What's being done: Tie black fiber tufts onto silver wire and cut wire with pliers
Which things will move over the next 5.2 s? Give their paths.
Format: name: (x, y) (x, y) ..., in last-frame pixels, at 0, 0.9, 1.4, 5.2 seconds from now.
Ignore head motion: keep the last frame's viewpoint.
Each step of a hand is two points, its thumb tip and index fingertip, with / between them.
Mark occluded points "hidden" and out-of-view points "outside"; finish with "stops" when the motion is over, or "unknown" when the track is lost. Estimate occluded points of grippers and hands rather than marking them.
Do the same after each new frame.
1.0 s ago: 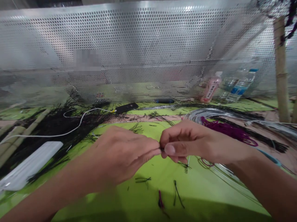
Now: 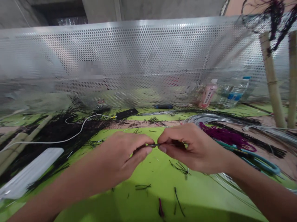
thin silver wire with black wrapping: (155, 145) (151, 169) (161, 173) (151, 175)
green and black pliers: (222, 144) (222, 144) (222, 144) (208, 127)
left hand: (151, 148)/(154, 150) (154, 171)/(144, 184) (159, 176)/(158, 170) (145, 176)/(145, 173)
right hand: (161, 147)/(162, 153) (159, 169)/(159, 177) (169, 178)/(165, 178) (217, 124)/(215, 131)

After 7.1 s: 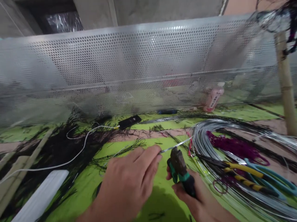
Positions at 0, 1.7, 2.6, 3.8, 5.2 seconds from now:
thin silver wire with black wrapping: (165, 150) (176, 162) (182, 167) (177, 165) (159, 138)
green and black pliers: (182, 171) (190, 181) (189, 183) (163, 161) (159, 145)
left hand: (156, 158)/(160, 154) (167, 162)/(165, 185) (180, 171)/(176, 203) (168, 176)/(166, 210) (136, 151)/(140, 143)
right hand: (176, 189)/(170, 182) (188, 197)/(175, 167) (187, 195)/(173, 179) (157, 169)/(150, 155) (155, 153)/(148, 138)

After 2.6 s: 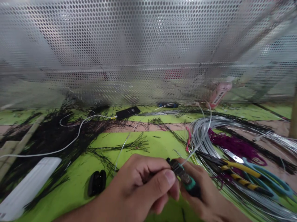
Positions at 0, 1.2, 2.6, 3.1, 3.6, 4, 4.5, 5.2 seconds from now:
thin silver wire with black wrapping: (182, 164) (178, 163) (160, 132) (154, 127) (152, 128) (151, 128) (143, 125) (144, 131)
green and black pliers: (186, 179) (161, 156) (158, 139) (157, 143) (157, 146) (156, 147) (147, 139) (146, 136)
left hand: (184, 173)/(174, 206) (171, 182)/(164, 220) (132, 146)/(137, 137) (123, 146)/(128, 137) (124, 149)/(129, 133) (125, 147)/(127, 137) (110, 145)/(115, 133) (107, 155)/(111, 144)
right hand: (182, 191)/(169, 173) (153, 164)/(147, 148) (152, 146)/(146, 130) (151, 154)/(144, 136) (151, 159)/(143, 142) (151, 160)/(144, 148) (142, 148)/(136, 139) (142, 145)/(131, 130)

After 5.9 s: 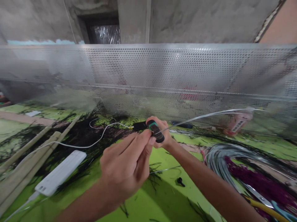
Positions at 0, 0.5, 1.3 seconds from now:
thin silver wire with black wrapping: (162, 131) (160, 129) (169, 135)
green and black pliers: (155, 129) (151, 120) (153, 114)
left hand: (150, 138)/(156, 135) (148, 138)/(158, 133) (161, 141)/(166, 146)
right hand: (143, 131)/(142, 122) (139, 118)/(138, 111) (141, 108)/(136, 100)

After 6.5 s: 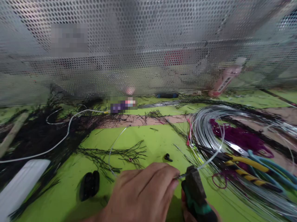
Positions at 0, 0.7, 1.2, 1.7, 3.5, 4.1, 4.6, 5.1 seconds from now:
thin silver wire with black wrapping: (182, 176) (182, 178) (171, 154) (149, 146) (140, 163) (147, 174) (134, 164) (140, 84)
green and black pliers: hidden hidden (190, 169) (156, 126) (135, 102) (144, 99) (121, 113) (142, 88)
left hand: (170, 176)/(177, 177) (174, 179)/(179, 185) (161, 166)/(167, 172) (120, 170)/(127, 174) (97, 190)/(104, 210) unknown

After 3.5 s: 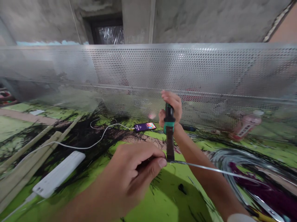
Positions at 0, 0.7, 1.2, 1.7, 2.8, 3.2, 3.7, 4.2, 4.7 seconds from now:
thin silver wire with black wrapping: (174, 162) (178, 170) (176, 156) (182, 120) hidden (251, 202) (229, 186) (251, 221) outside
green and black pliers: (169, 126) (174, 125) (163, 131) (174, 118) outside (226, 173) (225, 172) (255, 183) (259, 188)
left hand: (162, 159)/(162, 171) (170, 166)/(163, 182) (167, 157)/(165, 172) (191, 143)/(194, 145) unknown
right hand: (159, 114)/(160, 99) (161, 99)/(157, 95) (153, 124)/(147, 112) (161, 126)/(160, 120) outside (213, 186)/(207, 168) (208, 170)/(224, 147) (240, 166)/(284, 156) (241, 167)/(294, 158)

